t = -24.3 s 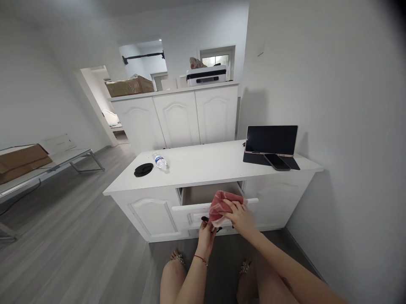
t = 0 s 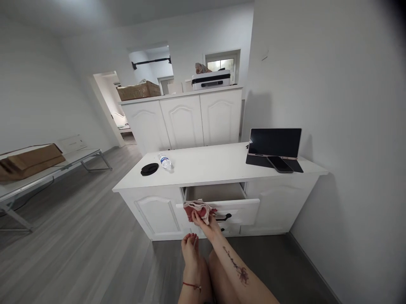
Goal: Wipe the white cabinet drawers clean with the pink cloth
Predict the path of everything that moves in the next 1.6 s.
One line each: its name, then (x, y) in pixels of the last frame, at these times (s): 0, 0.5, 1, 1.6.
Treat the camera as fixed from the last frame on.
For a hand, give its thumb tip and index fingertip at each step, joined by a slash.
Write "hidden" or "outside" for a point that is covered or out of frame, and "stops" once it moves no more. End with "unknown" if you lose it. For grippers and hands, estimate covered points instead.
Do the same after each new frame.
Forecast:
pink cloth: (199, 211) (232, 207) (261, 211) (278, 255)
white top drawer with black handle: (217, 211) (216, 210) (217, 209) (215, 196)
left hand: (193, 235)/(189, 235) (213, 218)/(211, 218) (215, 213)/(211, 216) (213, 198)/(209, 200)
right hand: (199, 209)/(197, 210) (231, 209)/(227, 209) (264, 212)/(257, 206) (276, 251)/(271, 244)

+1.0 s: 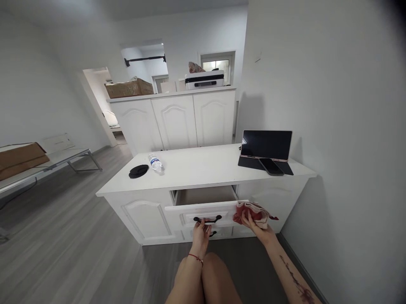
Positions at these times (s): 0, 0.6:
pink cloth: (251, 215) (267, 260)
white top drawer with black handle: (207, 214) (206, 199)
left hand: (206, 217)/(201, 220) (204, 202)/(200, 204)
right hand: (255, 215)/(248, 209) (266, 255)/(261, 248)

